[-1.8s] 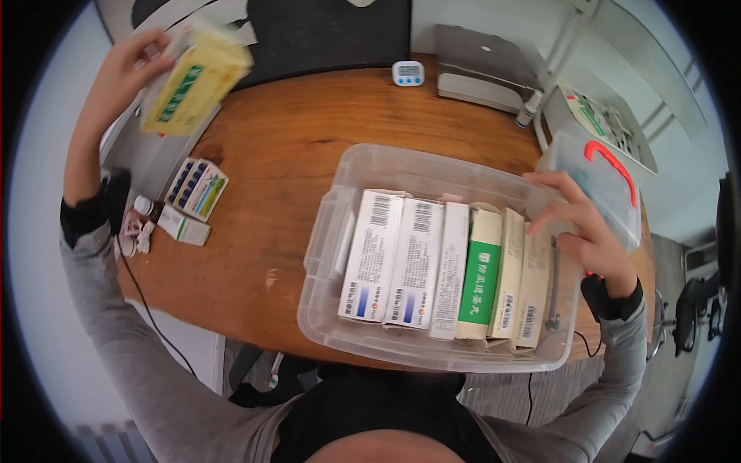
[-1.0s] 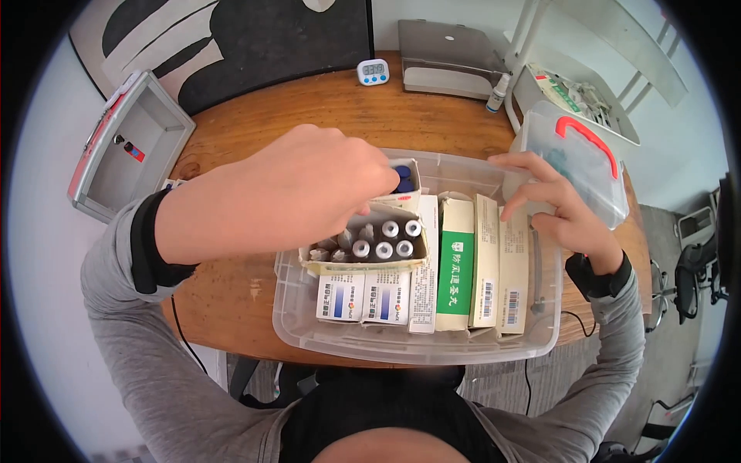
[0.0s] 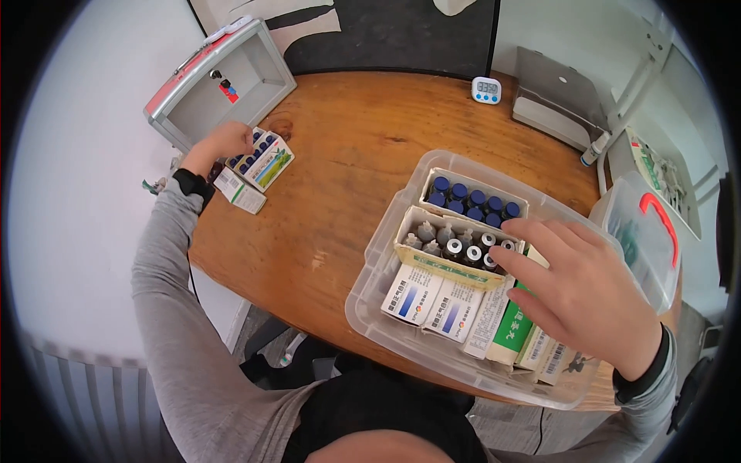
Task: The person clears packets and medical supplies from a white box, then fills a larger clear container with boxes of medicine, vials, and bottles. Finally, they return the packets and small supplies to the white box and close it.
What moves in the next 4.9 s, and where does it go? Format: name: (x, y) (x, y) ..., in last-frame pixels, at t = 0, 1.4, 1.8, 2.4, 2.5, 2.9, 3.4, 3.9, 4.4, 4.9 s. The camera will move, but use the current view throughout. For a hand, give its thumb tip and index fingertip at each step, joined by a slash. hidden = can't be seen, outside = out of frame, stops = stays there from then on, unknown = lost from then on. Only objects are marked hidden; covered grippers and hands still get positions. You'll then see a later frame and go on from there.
yellow vial carton paired with a blue-capped vial carton: (465, 226) (490, 199) (475, 220) stops
pair of white cartons of blue-capped vials: (263, 159) (431, 313) (449, 297) (434, 300) stops
small white and green medicine box: (248, 199) (248, 199) (248, 199) (248, 199) (248, 199) (248, 199) (253, 197) (256, 166) (547, 231) (574, 289)
small white and green medicine box: (229, 184) (229, 184) (229, 184) (229, 184) (229, 184) (229, 184) (235, 183) (259, 144) (584, 157) (585, 245)
left hand: (249, 152)/(245, 149) (437, 279)/(442, 268) (449, 266)/(454, 249) (371, 292)/(397, 272) (295, 212)/(308, 184) (240, 201)/(226, 176) (247, 196)/(233, 168) (246, 157)/(239, 115) (476, 293)/(517, 60) (245, 75)/(239, 39)
right hand: (522, 296)/(508, 257) (518, 257)/(514, 235) (549, 288)/(538, 258) (487, 371)/(472, 346) (489, 370)/(466, 343) (509, 362)/(480, 337) (576, 307)/(561, 276) (623, 264)/(616, 214) (559, 292)/(592, 145) (588, 324)/(595, 214)

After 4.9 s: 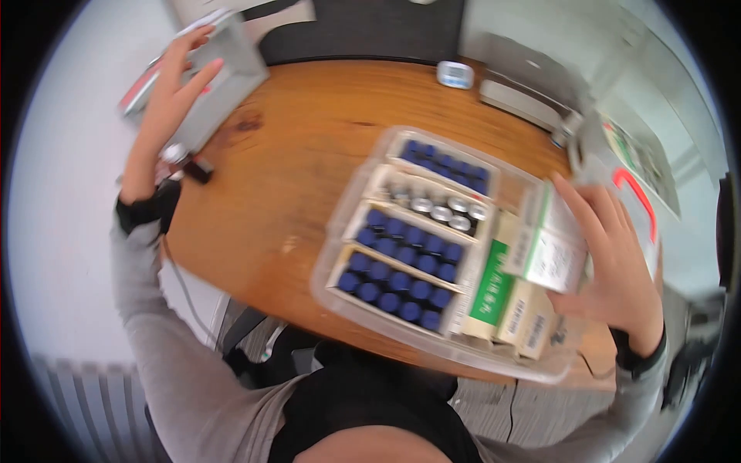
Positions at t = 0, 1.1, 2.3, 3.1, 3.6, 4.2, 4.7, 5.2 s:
small white and green medicine box: (546, 257) (558, 268) (627, 293) (649, 311) (635, 305) (567, 265) (542, 254) (533, 261)
small white and green medicine box: (553, 211) (563, 225) (636, 240) (661, 256) (648, 253) (584, 215) (541, 206) (530, 209)
brown bottle with blue label: hidden (183, 178) (505, 217) (523, 196) (508, 245) (484, 301) (429, 295) (431, 168)
dark bottle with red and white label: (191, 164) (194, 162) (560, 265) (568, 225) (541, 294) stops
left hand: (215, 62)/(210, 29) (180, 141)/(170, 148) (601, 260)/(572, 215) (554, 273)/(561, 278) (549, 325)/(562, 323) (484, 382)/(495, 378) (414, 354)/(454, 343) (380, 140)/(414, 90)
right hand: (565, 292)/(561, 179) (565, 290)/(561, 204) (630, 333)/(656, 218) (648, 346)/(683, 237) (638, 337)/(669, 234) (589, 295)/(592, 182) (568, 275)/(528, 180) (565, 278)/(517, 227)

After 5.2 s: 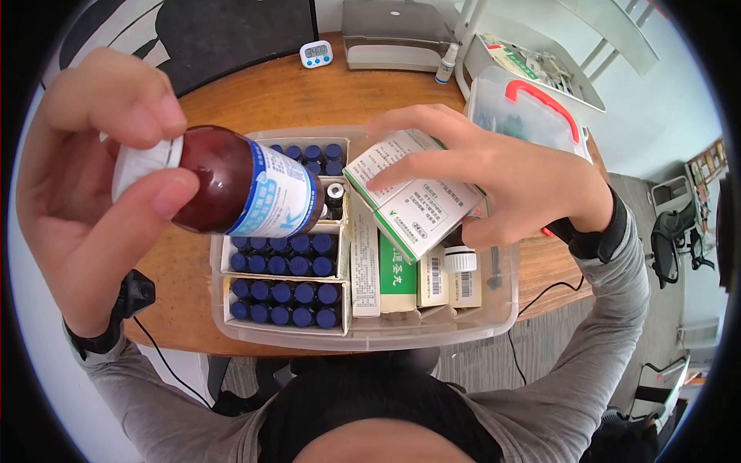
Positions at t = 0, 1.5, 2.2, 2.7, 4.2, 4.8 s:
small white and green medicine box: (426, 216) (376, 288) (390, 287) (387, 277) (392, 285) (359, 243)
small white and green medicine box: (388, 168) (393, 177) (393, 177) (387, 200) (353, 177) (353, 177)
brown bottle with blue label: (237, 183) (247, 185) (248, 190) (250, 192) (243, 183) (369, 181)
dark bottle with red and white label: (459, 241) (459, 241) (459, 241) (459, 241) (459, 241) (454, 194)
left hand: (152, 199)/(137, 150) (178, 194)/(170, 155) (182, 200)/(170, 166) (189, 206)/(174, 164) (171, 191)/(157, 146) (272, 237)/(288, 174)
right hand: (471, 222)/(381, 192) (390, 334)/(350, 262) (412, 343)/(360, 279) (428, 185)/(384, 169) (435, 254)/(377, 261) (468, 272)/(458, 254)

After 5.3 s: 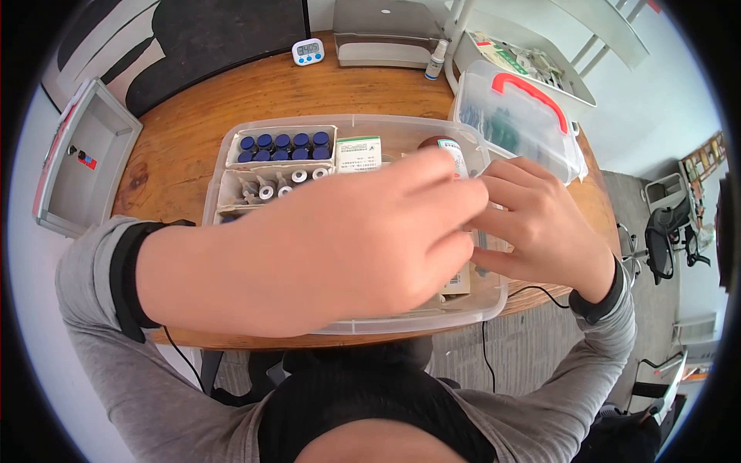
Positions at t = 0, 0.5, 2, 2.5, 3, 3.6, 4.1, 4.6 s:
yellow vial carton paired with a blue-capped vial carton: (281, 166) (281, 166) (281, 166) (281, 166) (267, 151) (238, 139) (142, 112) (138, 173)
pair of white cartons of blue-capped vials: (260, 238) (260, 238) (260, 238) (260, 238) (260, 238) (254, 223) (264, 240) (238, 225)
brown bottle with blue label: (385, 180) (405, 189) (354, 159) stops
dark bottle with red and white label: (445, 160) (446, 185) (406, 159) stops
large clear plastic container: (357, 226) (357, 226) (320, 204) stops
left hand: (390, 263)/(425, 237) (376, 297)/(386, 272) (191, 181)/(212, 135) (221, 176)/(226, 162) (229, 165)/(224, 157) (211, 139)/(199, 126) (110, 107)/(105, 105) (124, 175)/(119, 175)
right hand: (473, 248)/(480, 222) (470, 251)/(476, 228) (448, 199)/(420, 140) (453, 195)/(423, 141) (449, 200)/(421, 141) (273, 259)/(273, 252) (275, 244)/(277, 237) (210, 216)/(209, 207)

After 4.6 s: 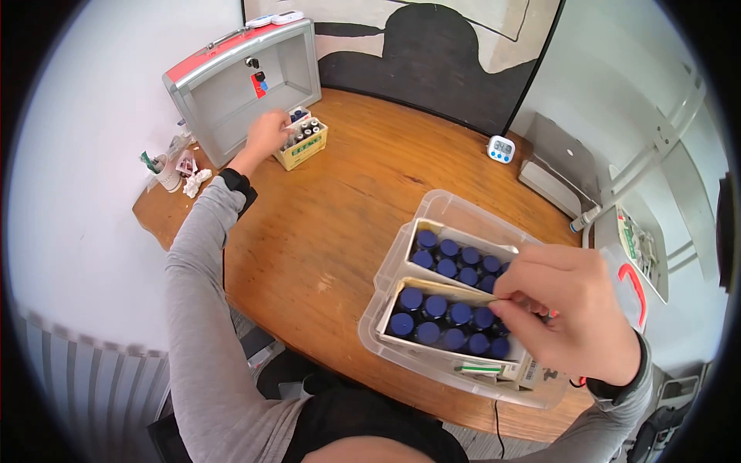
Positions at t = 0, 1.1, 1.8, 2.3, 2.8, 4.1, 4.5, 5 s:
yellow vial carton paired with a blue-capped vial carton: (301, 139) hidden (314, 114) (314, 114) (296, 119) (271, 119) stops
pair of white cartons of blue-capped vials: (454, 295) (419, 166) (319, 155) (311, 156) (311, 156) (293, 146) stops
small white and green medicine box: (480, 368) (480, 368) (481, 341) (472, 340) (465, 338) (460, 328) (460, 328) (458, 303)
small white and green medicine box: (525, 288) (525, 288) (476, 261) (475, 257) (474, 259) (481, 259) (475, 259) (517, 268)
left hand: (290, 130)/(284, 126) (414, 135)/(407, 123) (307, 141)/(304, 140) (306, 124)/(300, 120) (275, 123)/(276, 117) (279, 130)/(280, 127) (367, 142)/(370, 134) (430, 338)/(472, 343)
right hand: (501, 306)/(515, 305) (504, 179)/(449, 153) (512, 326)/(482, 304) (505, 329)/(473, 303) (501, 321)/(472, 301) (507, 315)/(478, 291) (506, 281)/(490, 269) (532, 282)/(517, 254)

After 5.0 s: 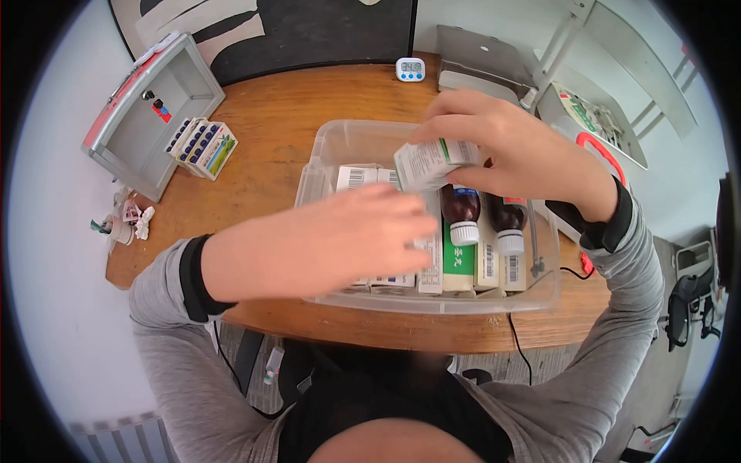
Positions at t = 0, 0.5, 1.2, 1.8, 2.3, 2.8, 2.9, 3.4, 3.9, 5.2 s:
small white and green medicine box: (384, 221) (361, 189) (170, 189) (166, 196) (170, 191) (177, 184) (177, 182) (165, 176) stops
small white and green medicine box: (434, 162) (417, 190) (187, 131) (160, 179) (165, 174) (167, 170) (168, 168) hidden hidden (122, 184)
brown bottle with blue label: (461, 208) (461, 208) (461, 208) (461, 208) (461, 208) (461, 208) (461, 208) (461, 208) (450, 165) (298, 157)
dark bottle with red and white label: (508, 216) (508, 216) (508, 216) (508, 216) (508, 216) (508, 216) (508, 216) (508, 216) (508, 180) (318, 92)
left hand: (372, 269)/(420, 259) (362, 228)/(379, 152) (149, 166)/(138, 136) (163, 183)/(145, 188) (166, 204)/(159, 159) (177, 184)/(157, 160) (180, 180)/(160, 160) (205, 128)/(205, 98) (454, 230)/(467, 227) (312, 85)/(293, 42)
right hand: (459, 170)/(423, 146) (423, 202)/(368, 108) (473, 247)/(428, 163) (487, 261)/(454, 208) (488, 260)/(456, 210) (487, 257)/(454, 210) (487, 256)/(456, 209) (523, 256)/(502, 212) (531, 245)/(523, 228) (492, 238)/(463, 162)

